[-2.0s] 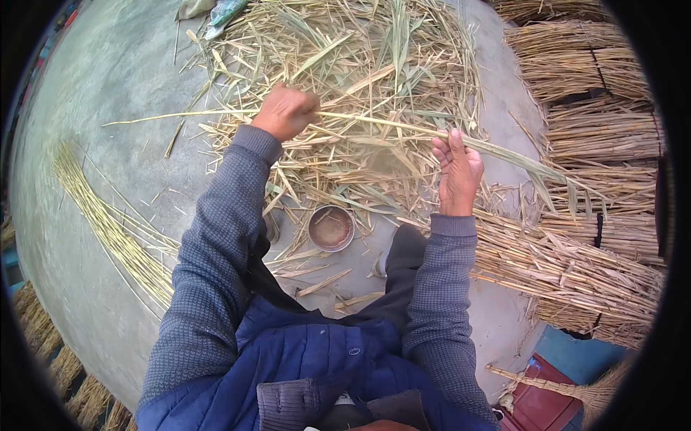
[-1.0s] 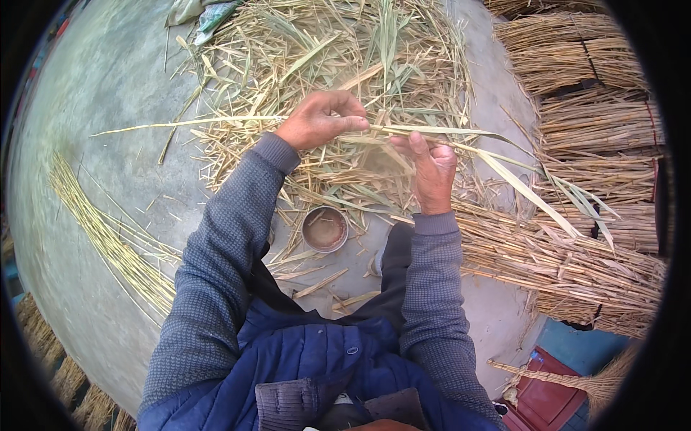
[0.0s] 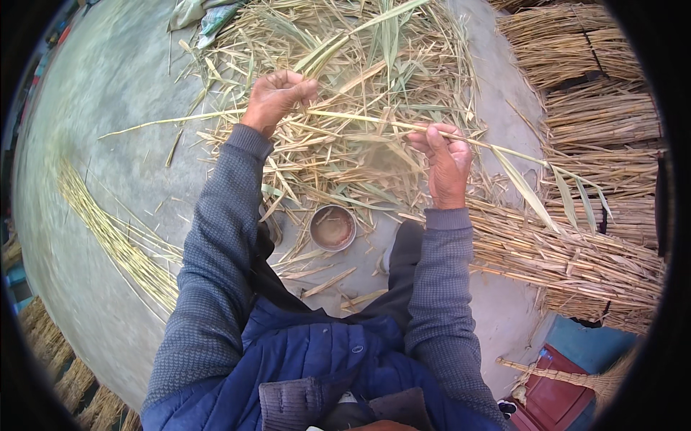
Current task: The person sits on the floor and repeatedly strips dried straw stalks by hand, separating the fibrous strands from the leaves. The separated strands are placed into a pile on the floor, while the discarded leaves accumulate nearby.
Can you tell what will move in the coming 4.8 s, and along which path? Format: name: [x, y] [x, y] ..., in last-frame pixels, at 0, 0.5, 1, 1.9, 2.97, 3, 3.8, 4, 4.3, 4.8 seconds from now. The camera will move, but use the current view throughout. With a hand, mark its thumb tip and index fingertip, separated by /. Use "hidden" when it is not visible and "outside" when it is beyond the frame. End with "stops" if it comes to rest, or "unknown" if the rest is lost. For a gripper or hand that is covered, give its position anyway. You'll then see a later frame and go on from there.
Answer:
reed stalk with green leaves: [356, 117] [356, 118] [353, 117] [346, 113] [342, 118] [339, 119] [299, 114] [315, 111] [318, 115] [319, 118]
broad green leaf with sheath: hidden hidden hidden hidden hidden hidden hidden [436, 129] [428, 123] [324, 46]
left hand: [315, 84]/[308, 87] [349, 109]/[342, 93] [354, 128]/[348, 117] [355, 120]/[348, 115] [340, 128]/[332, 117] [346, 132]/[338, 120] [362, 128]/[353, 115] [336, 120]/[331, 114] [335, 119]/[332, 116] [284, 86]/[264, 85]
right hand: [432, 130]/[432, 125] [406, 121]/[405, 121] [422, 121]/[417, 120] [425, 123]/[419, 123] [426, 125]/[417, 121] [423, 125]/[414, 120] [413, 126]/[411, 123] [420, 123]/[417, 121] [420, 126]/[421, 124] [430, 130]/[428, 129]

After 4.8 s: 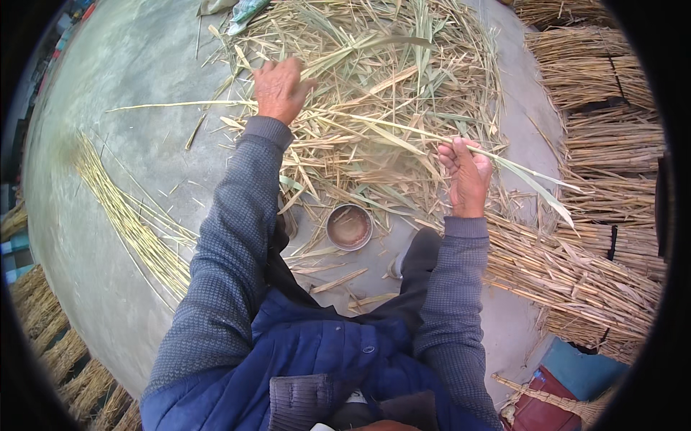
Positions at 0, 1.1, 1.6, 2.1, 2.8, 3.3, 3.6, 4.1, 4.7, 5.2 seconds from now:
reed stalk with green leaves: [351, 116] [315, 98] [362, 112] [351, 113] [340, 107] [336, 114] [333, 114] [320, 90] [324, 108] [311, 95]
short pale green leaf: hidden hidden hidden hidden hidden hidden hidden hidden [483, 149] [472, 172]
left hand: [318, 81]/[298, 77] [343, 110]/[328, 105] [389, 121]/[383, 116] [402, 128]/[397, 125] [394, 123]/[386, 117] [406, 135]/[399, 127] [410, 133]/[404, 126] [386, 94]/[380, 91] [377, 124]/[368, 118] [376, 116]/[366, 108]
right hand: [459, 140]/[457, 139] [501, 146]/[496, 143] [447, 138]/[449, 128] [445, 134]/[442, 132] [442, 131]/[437, 129] [443, 137]/[443, 134] [441, 137]/[439, 134] [458, 134]/[459, 136] [444, 127]/[443, 126] [432, 137]/[438, 131]

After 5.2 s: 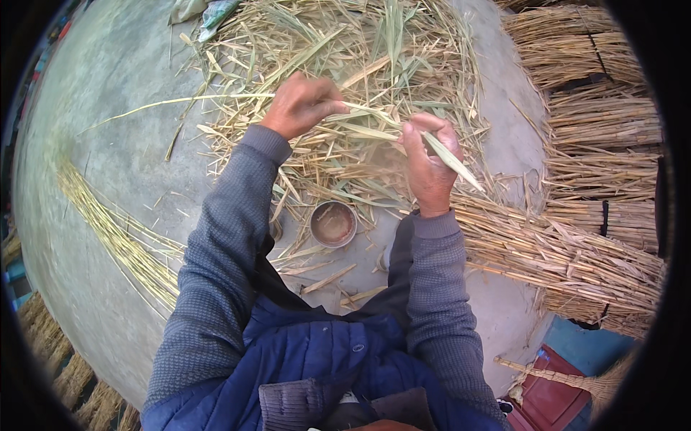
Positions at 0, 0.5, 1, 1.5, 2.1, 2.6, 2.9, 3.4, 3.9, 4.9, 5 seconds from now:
reed stalk with green leaves: [279, 96] [279, 98] [264, 101] [264, 108] [191, 121] [127, 237] [120, 267] hidden hidden hidden hidden
short pale green leaf: [449, 159] [419, 150] hidden hidden hidden hidden hidden hidden hidden hidden hidden
left hand: [345, 110]/[335, 103] [353, 108]/[342, 100] [346, 108]/[336, 101] [352, 113]/[348, 111] [323, 130]/[311, 127] [173, 264]/[170, 265] [182, 316]/[182, 319] [188, 192]/[179, 184] [321, 224]/[322, 220] [341, 188]/[336, 175] [347, 184]/[339, 171]
right hand: [403, 126]/[409, 120] [396, 137]/[400, 127] [423, 127]/[443, 108] [417, 118]/[407, 114] [440, 116]/[463, 106] [412, 132]/[421, 119] [413, 144]/[419, 128] [519, 205]/[525, 194] [452, 233]/[464, 212] [510, 231]/[511, 228] [517, 237]/[518, 237]

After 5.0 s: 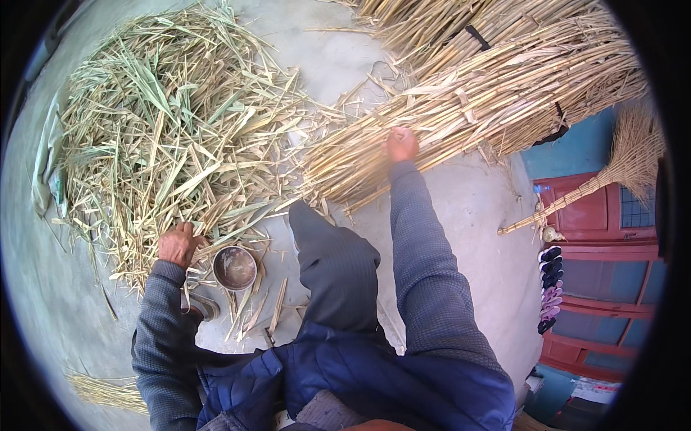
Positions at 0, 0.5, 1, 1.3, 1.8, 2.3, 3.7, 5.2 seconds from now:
dry tan reed stalk: hidden hidden hidden [466, 78] [304, 90] [225, 102] [213, 123] [211, 131]
left hand: [201, 239]/[187, 235] [203, 237]/[183, 239] [206, 242]/[193, 238] [203, 244]/[188, 240] [171, 213]/[156, 196] [147, 216]/[145, 208] [151, 211]/[151, 206] [148, 211]/[143, 208]
right hand: [394, 135]/[395, 133] [437, 111]/[442, 112] [432, 104]/[431, 114] [430, 90]/[428, 89] [340, 66]/[338, 68] [257, 61]/[266, 75] [168, 167]/[170, 162] [153, 196]/[153, 184]

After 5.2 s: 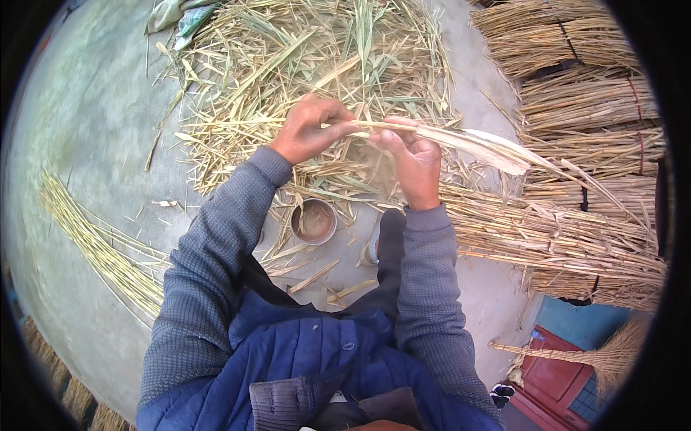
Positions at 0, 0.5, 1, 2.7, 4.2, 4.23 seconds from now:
dry tan reed stalk: [475, 143] [473, 140] [449, 135] [447, 135] [437, 135] [435, 133]
left hand: [352, 131]/[347, 124] [358, 130]/[354, 121] [325, 122]/[322, 118] [335, 137]/[333, 123] [290, 75]/[289, 68] [285, 77]/[282, 68]
right hand: [387, 131]/[385, 120] [411, 127]/[403, 121] [418, 125]/[411, 123] [385, 125]/[386, 123] [404, 125]/[403, 122] [404, 125]/[403, 121]

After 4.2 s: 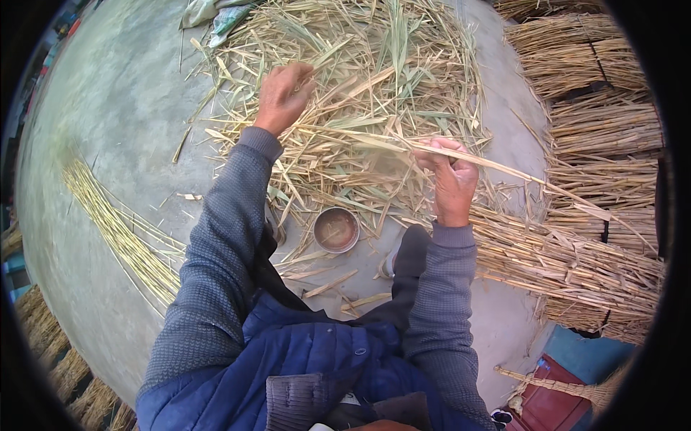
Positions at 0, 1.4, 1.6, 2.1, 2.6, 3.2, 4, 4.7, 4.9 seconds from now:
dry tan reed stalk: [464, 155] [457, 141] [435, 135] [425, 132] [427, 140] [420, 127] [420, 133] [421, 134] [415, 126]
left hand: [318, 86]/[316, 76] [352, 130]/[350, 121] [309, 121]/[302, 118] [366, 128]/[363, 121] [306, 92]/[295, 88] [315, 119]/[307, 114] [362, 129]/[361, 120] [373, 126]/[368, 119] [344, 118]/[336, 113]
right hand: [434, 144]/[433, 140] [401, 126]/[397, 125] [436, 132]/[433, 128] [435, 129]/[431, 127] [439, 136]/[436, 136] [446, 132]/[444, 129] [424, 129]/[418, 124] [420, 128]/[414, 125] [445, 128]/[439, 125]

